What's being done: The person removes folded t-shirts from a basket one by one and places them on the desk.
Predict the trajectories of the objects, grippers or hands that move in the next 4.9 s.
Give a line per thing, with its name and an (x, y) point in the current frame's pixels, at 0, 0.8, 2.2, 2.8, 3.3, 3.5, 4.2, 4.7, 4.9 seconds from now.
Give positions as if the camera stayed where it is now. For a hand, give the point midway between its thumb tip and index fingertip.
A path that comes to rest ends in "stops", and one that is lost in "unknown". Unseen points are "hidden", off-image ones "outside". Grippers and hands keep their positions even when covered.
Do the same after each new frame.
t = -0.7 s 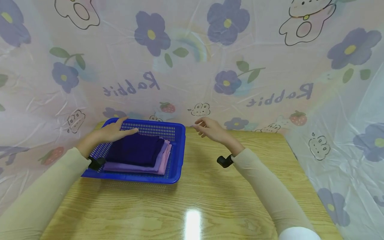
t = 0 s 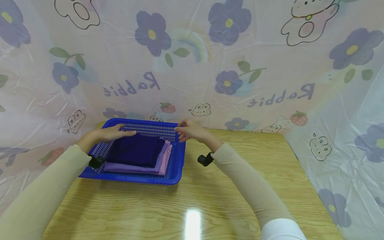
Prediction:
left hand: (129, 129) (125, 135) (121, 136) (120, 137) stops
right hand: (177, 129) (160, 138) (159, 142) (158, 143) (158, 145) (158, 145) (158, 144) stops

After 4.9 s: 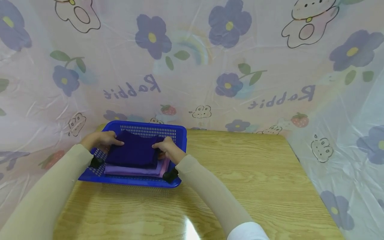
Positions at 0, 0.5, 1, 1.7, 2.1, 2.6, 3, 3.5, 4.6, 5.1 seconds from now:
dark navy folded t-shirt: (134, 151) (134, 147) (138, 143) (153, 138) (166, 135) (184, 132) (196, 132) (208, 131) (227, 132) (229, 133)
left hand: (118, 141) (118, 140) (123, 138) (136, 131) (148, 130) (166, 127) (177, 127) (190, 125) (211, 127) (215, 129)
right hand: (157, 145) (159, 141) (165, 134) (180, 131) (189, 129) (204, 125) (217, 125) (229, 126) (247, 127) (249, 127)

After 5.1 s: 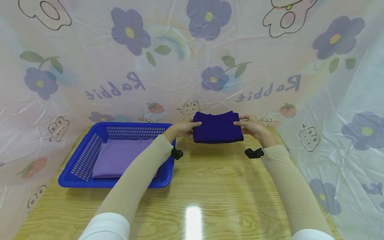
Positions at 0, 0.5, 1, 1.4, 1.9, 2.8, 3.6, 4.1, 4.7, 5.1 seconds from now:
dark navy folded t-shirt: (217, 128) (219, 129) (218, 131) (217, 133) (218, 134) (218, 136) stops
left hand: (203, 125) (206, 126) (202, 125) (202, 127) (201, 131) (201, 132) (208, 122) (209, 115) (193, 109) (183, 108)
right hand: (237, 121) (238, 121) (237, 124) (235, 126) (235, 128) (235, 129) (236, 122) (231, 116) (218, 113) (211, 112)

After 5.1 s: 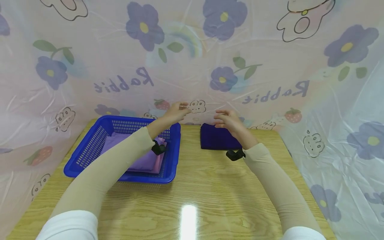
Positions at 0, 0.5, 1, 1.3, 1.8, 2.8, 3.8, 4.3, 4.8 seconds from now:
lavender folded t-shirt: (137, 159) (137, 159) (137, 159) (137, 159) (137, 159) (137, 159) (125, 150) stops
left hand: (191, 107) (176, 104) (160, 105) (147, 108) (132, 118) (118, 132) (109, 143) stops
right hand: (218, 113) (201, 113) (183, 116) (173, 120) (160, 134) (155, 142) (156, 141) (151, 146) (150, 146)

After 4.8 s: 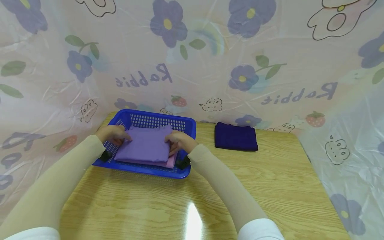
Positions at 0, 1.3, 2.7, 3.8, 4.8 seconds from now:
lavender folded t-shirt: (145, 144) (149, 144) (150, 145) (154, 137) (170, 135)
left hand: (128, 136) (131, 136) (138, 143) (132, 132) (144, 131)
right hand: (166, 141) (171, 139) (171, 142) (175, 132) (194, 128)

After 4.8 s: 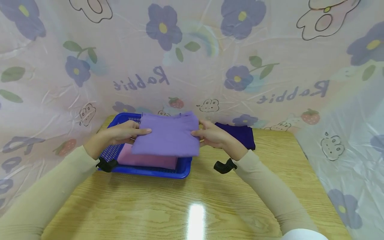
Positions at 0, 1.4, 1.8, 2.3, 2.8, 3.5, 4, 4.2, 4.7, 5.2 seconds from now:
lavender folded t-shirt: (167, 135) (215, 147) (225, 154) (234, 160) (241, 167) (243, 174) (242, 177) (241, 176) (241, 175) (242, 173)
left hand: (142, 132) (196, 144) (205, 149) (213, 156) (221, 163) (224, 171) (224, 174) (224, 174) (225, 172) (227, 169)
right hand: (191, 128) (243, 142) (253, 149) (262, 157) (268, 163) (270, 173) (268, 176) (267, 176) stops

